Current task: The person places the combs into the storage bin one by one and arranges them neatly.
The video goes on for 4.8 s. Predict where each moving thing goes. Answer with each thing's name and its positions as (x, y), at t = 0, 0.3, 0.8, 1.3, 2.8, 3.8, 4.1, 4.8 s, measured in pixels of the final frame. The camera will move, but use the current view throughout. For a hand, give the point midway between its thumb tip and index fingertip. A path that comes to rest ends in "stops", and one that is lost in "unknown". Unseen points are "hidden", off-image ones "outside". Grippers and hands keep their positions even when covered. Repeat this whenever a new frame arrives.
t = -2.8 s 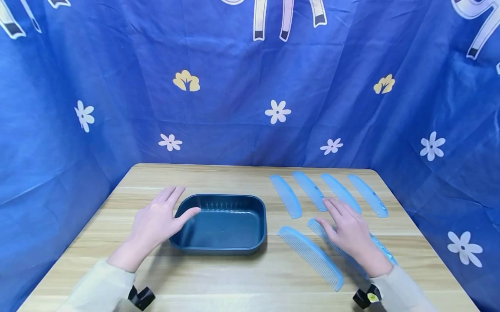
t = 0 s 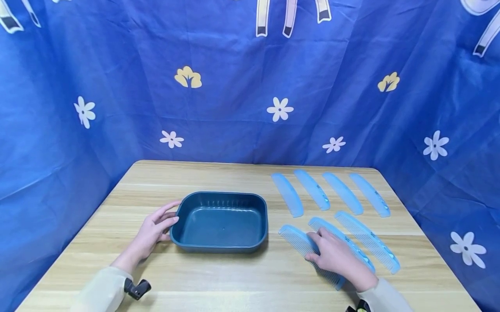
translucent blue comb: (314, 253) (314, 253) (314, 254) (312, 250) (298, 225) (278, 213) (272, 211) (257, 200)
right hand: (294, 247) (292, 245) (294, 241) (294, 235) (283, 213) (263, 202) (258, 199) (243, 188)

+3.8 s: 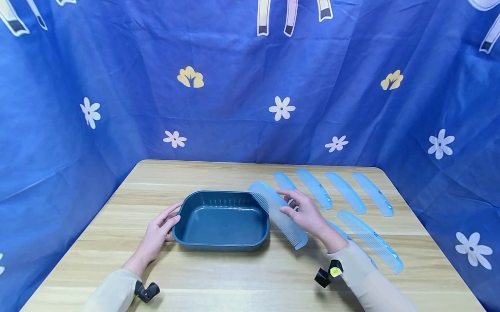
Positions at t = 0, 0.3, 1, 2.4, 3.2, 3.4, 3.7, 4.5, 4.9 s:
translucent blue comb: (280, 212) (274, 210) (258, 199) (227, 217) (222, 228) (222, 232) stops
right hand: (265, 201) (259, 198) (244, 188) (211, 208) (204, 223) (202, 227) (203, 227) (210, 218) (214, 213)

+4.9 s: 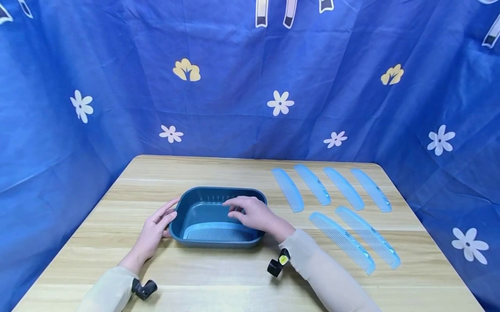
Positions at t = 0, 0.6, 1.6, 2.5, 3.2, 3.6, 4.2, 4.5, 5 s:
right hand: (212, 211) (222, 201) (249, 191) (278, 194) (295, 200) (304, 203) (318, 211) (325, 216) (329, 228)

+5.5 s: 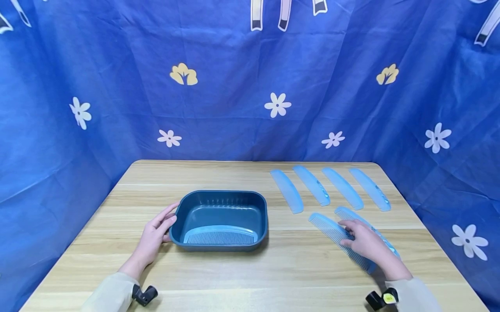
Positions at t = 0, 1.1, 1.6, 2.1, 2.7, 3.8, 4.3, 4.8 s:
translucent blue comb: (344, 241) (345, 241) (344, 240) (342, 238) (337, 233) (323, 224) (318, 220) (309, 216)
right hand: (327, 233) (325, 232) (325, 228) (324, 226) (321, 222) (309, 214) (302, 210) (295, 207)

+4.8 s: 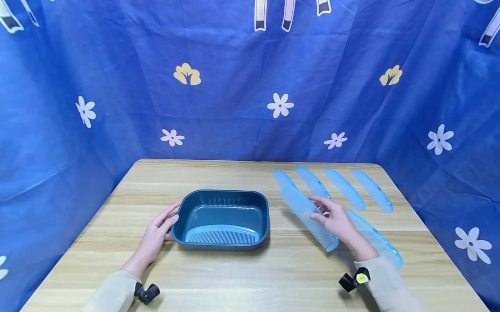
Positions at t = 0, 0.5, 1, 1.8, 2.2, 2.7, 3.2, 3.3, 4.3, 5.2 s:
translucent blue comb: (311, 216) (301, 212) (290, 208) (277, 204) (270, 202) (260, 199) (246, 198) (242, 198) (230, 200) (230, 210)
right hand: (296, 207) (286, 203) (276, 200) (264, 196) (256, 195) (245, 193) (232, 193) (229, 193) (215, 193) (211, 203)

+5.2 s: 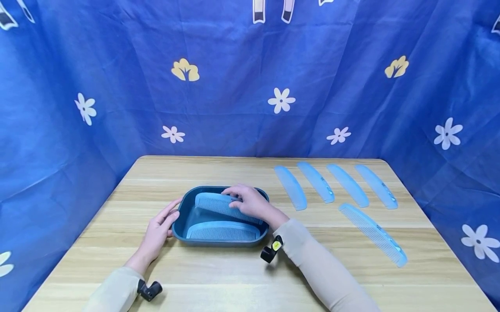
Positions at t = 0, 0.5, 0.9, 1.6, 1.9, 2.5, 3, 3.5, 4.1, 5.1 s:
right hand: (212, 201) (211, 206) (212, 204) (216, 197) (217, 196) (223, 191) (232, 189) (243, 186) (254, 188) (278, 195)

